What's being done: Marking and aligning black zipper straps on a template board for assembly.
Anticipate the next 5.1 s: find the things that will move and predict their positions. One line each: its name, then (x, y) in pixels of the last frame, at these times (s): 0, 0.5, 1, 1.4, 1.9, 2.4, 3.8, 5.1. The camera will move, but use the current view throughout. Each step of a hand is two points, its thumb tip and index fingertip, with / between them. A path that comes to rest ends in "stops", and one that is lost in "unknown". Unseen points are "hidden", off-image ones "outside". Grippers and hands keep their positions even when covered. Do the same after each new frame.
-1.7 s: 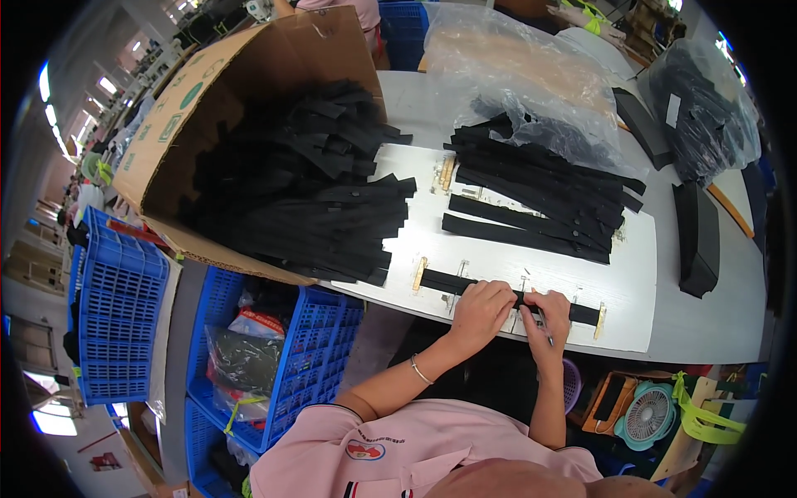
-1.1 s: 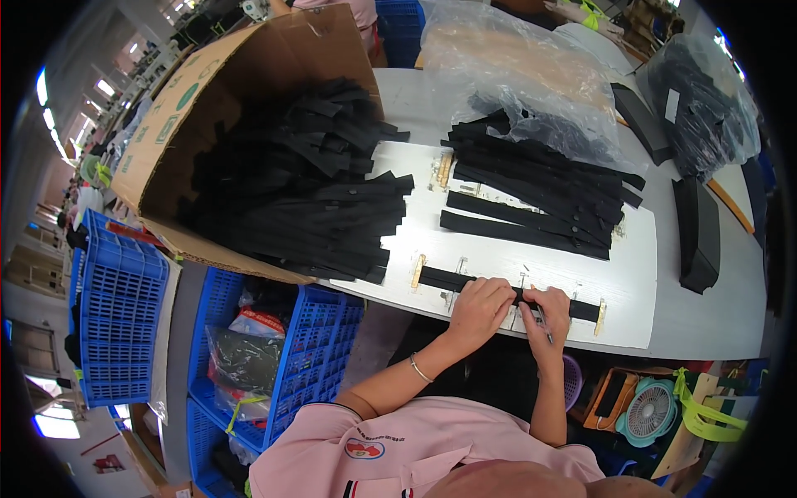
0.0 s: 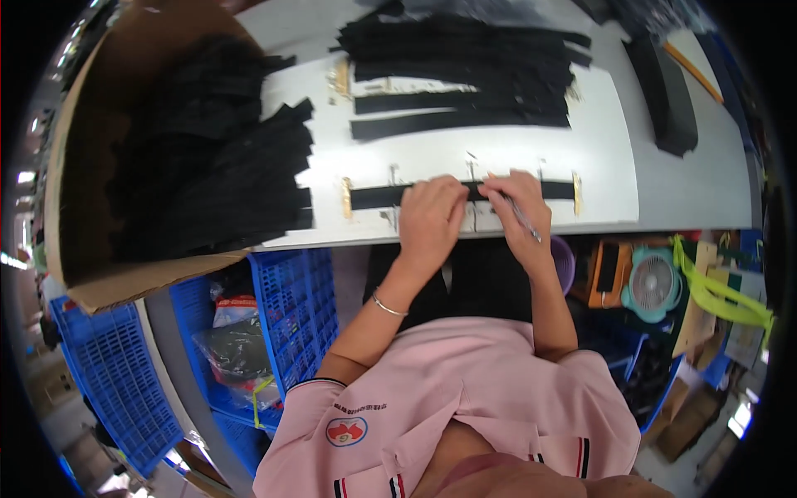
silver marking pen: (519, 214) (516, 190) (515, 183) (517, 195) (510, 185) (508, 184) (540, 209) (562, 231)
right hand: (489, 194)/(489, 184) (493, 180)/(485, 175) (485, 175)/(485, 172) (488, 182)/(490, 177) (485, 177)/(488, 177) (479, 181)/(481, 180) (511, 194)/(506, 187) (561, 214)/(565, 191)

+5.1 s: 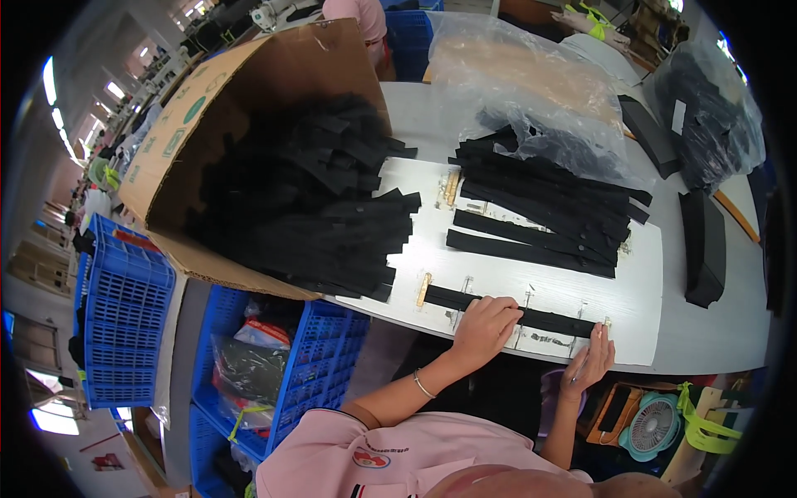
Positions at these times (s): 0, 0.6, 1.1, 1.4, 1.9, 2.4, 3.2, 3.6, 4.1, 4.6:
left hand: (515, 321)/(518, 314) (516, 320)/(519, 314) (515, 321)/(518, 314) (561, 327)/(564, 320) (573, 334)/(577, 323) (576, 334)/(584, 322) (579, 331)/(588, 318) (582, 326)/(586, 316) stops

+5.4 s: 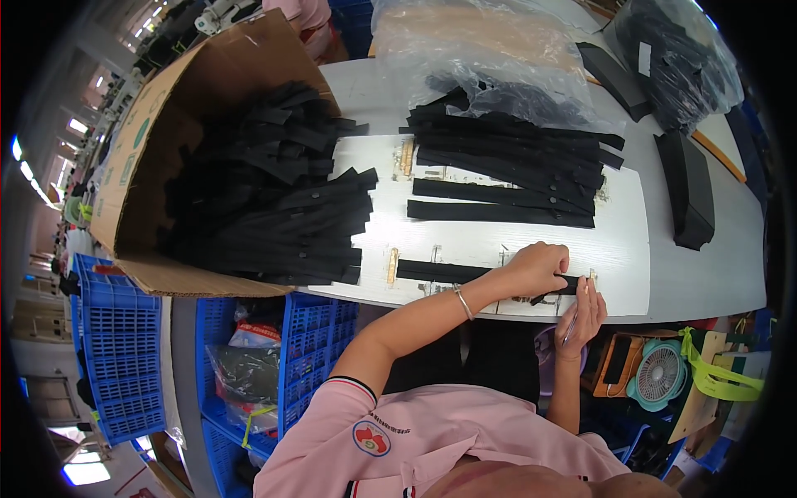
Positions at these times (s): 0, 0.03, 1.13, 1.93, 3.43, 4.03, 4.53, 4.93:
silver marking pen: (572, 324) (571, 324) (571, 325) (571, 324) (609, 272) (606, 270) (601, 268) (599, 261)
right hand: (579, 303)/(583, 283) (579, 303)/(583, 283) (578, 305)/(585, 284) (577, 303)/(583, 284) (592, 260)/(586, 255) (589, 260)/(586, 257) (589, 258)/(585, 261) (589, 253)/(584, 257)

